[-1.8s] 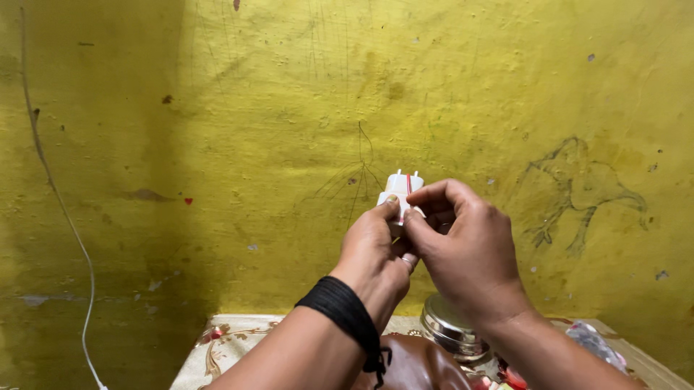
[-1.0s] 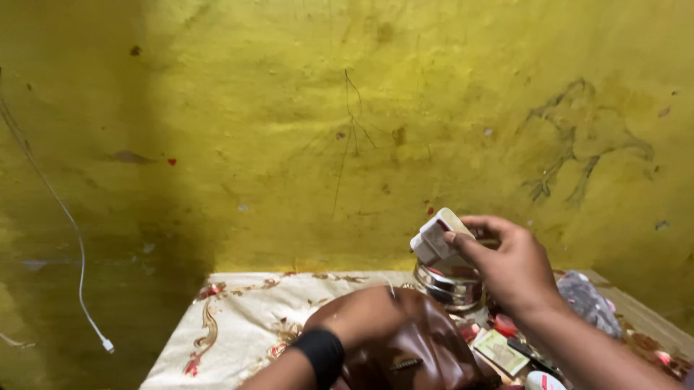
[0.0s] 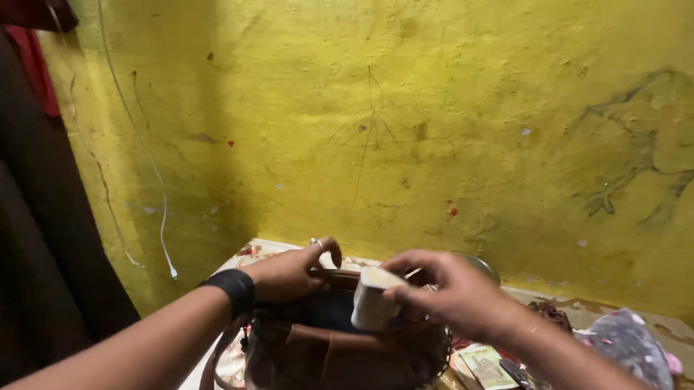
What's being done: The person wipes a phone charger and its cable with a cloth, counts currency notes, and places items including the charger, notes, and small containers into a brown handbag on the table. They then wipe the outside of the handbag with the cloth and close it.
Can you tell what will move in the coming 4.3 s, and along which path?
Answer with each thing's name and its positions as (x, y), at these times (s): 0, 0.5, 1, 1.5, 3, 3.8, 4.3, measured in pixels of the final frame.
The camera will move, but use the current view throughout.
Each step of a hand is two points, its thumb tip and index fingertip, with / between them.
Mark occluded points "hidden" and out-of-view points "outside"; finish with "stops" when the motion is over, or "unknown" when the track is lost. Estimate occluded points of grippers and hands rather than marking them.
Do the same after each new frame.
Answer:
white phone charger: (376, 299) (352, 357) (327, 326) hidden hidden hidden hidden
brown leather handbag: (347, 341) (330, 347) (330, 347) (334, 340) (311, 286) (357, 306) (350, 319)
left hand: (330, 287)/(340, 265) (308, 310)/(338, 265) (296, 313)/(344, 290) (293, 298)/(335, 283) (326, 268)/(333, 274) (348, 298)/(326, 290) (361, 274)/(357, 255)
right hand: (389, 288)/(380, 269) (370, 364)/(362, 341) (331, 330)/(333, 317) (296, 334)/(288, 339) (337, 284)/(337, 275) (438, 245)/(433, 241) (466, 288)/(462, 286)

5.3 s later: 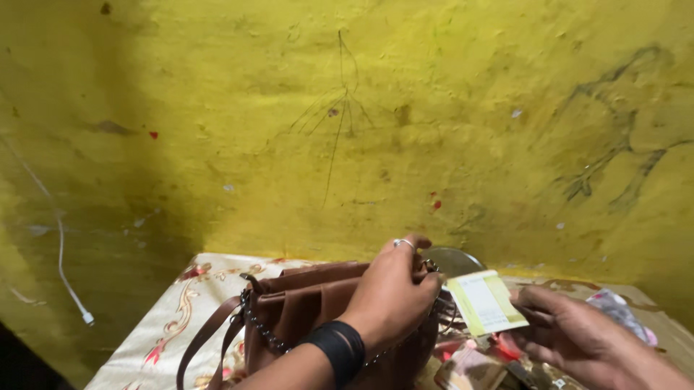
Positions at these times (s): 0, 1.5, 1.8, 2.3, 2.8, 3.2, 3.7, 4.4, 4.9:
brown leather handbag: (320, 320) (352, 305) (352, 305) (352, 305) (352, 305) (352, 305) (348, 331) (355, 354) (365, 363)
folded currency notes: (485, 302) (500, 299) (458, 233) (401, 201) (384, 168) (367, 182) (365, 288) hidden hidden
left hand: (436, 278)/(420, 248) (471, 298)/(470, 293) (421, 204)/(424, 225) (366, 200)/(369, 197) (356, 168)/(365, 162) (351, 184)/(354, 169) (336, 305)/(326, 308) (338, 348)/(331, 321) (347, 359)/(338, 313)
right hand: (521, 295)/(510, 306) (516, 283)/(504, 287) (472, 217)/(471, 210) (416, 200)/(413, 190) (405, 164)/(387, 162) (384, 177)/(377, 169) (373, 277)/(361, 272) (389, 322)/(384, 311) (382, 334)/(385, 333)

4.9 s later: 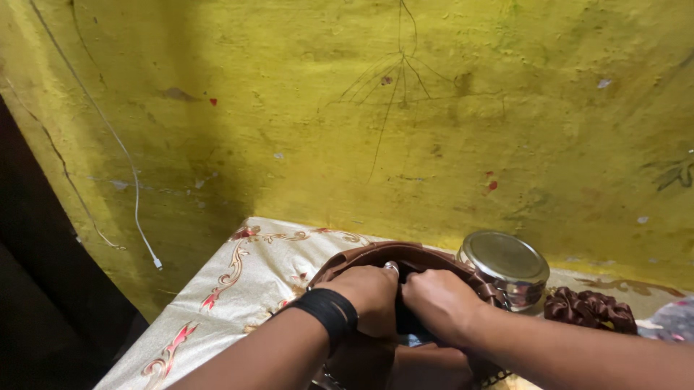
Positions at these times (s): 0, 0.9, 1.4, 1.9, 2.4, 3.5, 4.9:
brown leather handbag: (407, 341) (399, 338) (404, 332) (411, 335) (432, 384) outside outside
left hand: (389, 335)/(381, 289) (393, 337)/(384, 290) (396, 316)/(389, 296) (441, 367)/(429, 324) (441, 382)/(436, 358) outside/(641, 359) (536, 286)/(525, 291)
right hand: (426, 316)/(428, 315) (428, 344)/(426, 339) (447, 304)/(436, 313) (536, 338)/(524, 311) outside/(471, 316) outside/(604, 360) (554, 328)/(545, 330)

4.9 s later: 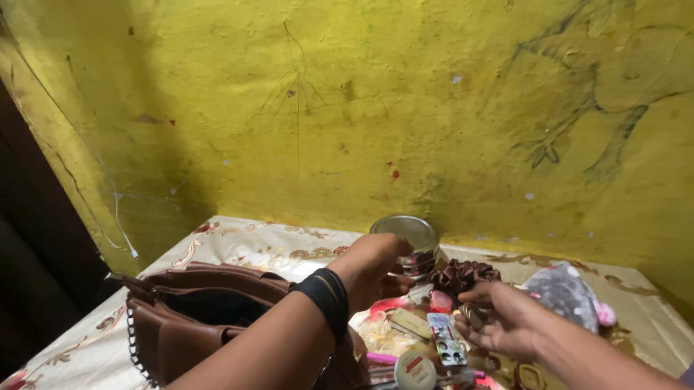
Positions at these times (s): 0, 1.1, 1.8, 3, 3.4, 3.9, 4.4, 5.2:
brown leather handbag: (217, 330) (274, 313) (222, 323) (256, 330) (242, 346) (227, 321) stops
small beige rectangular case: (410, 324) (267, 226) hidden hidden hidden hidden hidden hidden
green pill blister strip: (446, 339) (446, 339) (446, 339) (446, 339) (446, 339) (446, 339) (450, 316) (323, 201)
left hand: (410, 248)/(412, 255) (264, 327)/(274, 286) (240, 357)/(261, 316) (266, 309)/(291, 291) (299, 278)/(311, 269) (433, 286)/(432, 276) (433, 298)/(424, 281) (311, 173)/(323, 179)
right hand: (467, 298)/(463, 300) (286, 222)/(277, 218) (295, 318)/(307, 313) (346, 365)/(355, 362) (324, 275)/(322, 282) (478, 326)/(480, 326) (459, 313)/(468, 301) (358, 169)/(338, 184)

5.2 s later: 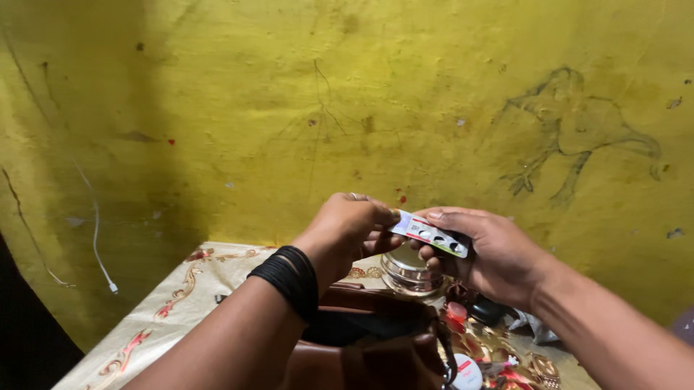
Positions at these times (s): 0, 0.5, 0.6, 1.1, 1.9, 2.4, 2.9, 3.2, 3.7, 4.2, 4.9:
green pill blister strip: (429, 233) (360, 233) (353, 234) (336, 202) (393, 187) (431, 220) (433, 209) (419, 192) (390, 157) (364, 162) (365, 206)
grey cloth with pink spots: (537, 327) (537, 327) (537, 327) (537, 327) (537, 327) (525, 291) (520, 186) (407, 147) (454, 171) (390, 174) (535, 340)
left hand: (392, 213)/(397, 217) (314, 209)/(324, 218) (311, 213)/(323, 222) (315, 189)/(314, 188) (362, 194)/(367, 201) (408, 222)/(412, 231) (410, 201)/(412, 206) (413, 163)/(424, 159) (366, 150)/(378, 153) (354, 151)/(367, 161) (349, 192)/(357, 197)
right hand: (440, 211)/(415, 221) (369, 222)/(354, 221) (360, 225)/(345, 223) (349, 195)/(346, 197) (432, 196)/(421, 175) (491, 325)/(502, 292) (549, 156)/(537, 163) (415, 134)/(422, 124) (493, 141)/(475, 148) (375, 149)/(384, 156) (424, 196)/(425, 211)

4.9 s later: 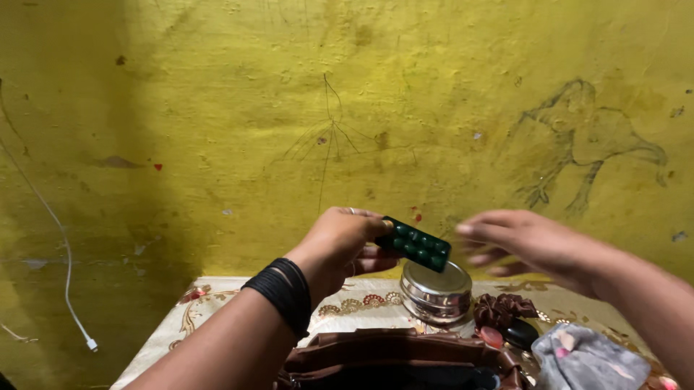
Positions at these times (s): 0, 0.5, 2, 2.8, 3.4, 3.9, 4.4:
brown leather handbag: (396, 365) (398, 383) outside outside outside outside outside
green pill blister strip: (414, 243) (369, 337) hidden hidden hidden outside outside
left hand: (387, 225)/(393, 229) (351, 353)/(345, 335) outside/(366, 322) outside outside outside outside
right hand: (469, 225)/(462, 239) (382, 352)/(377, 337) outside outside outside outside outside

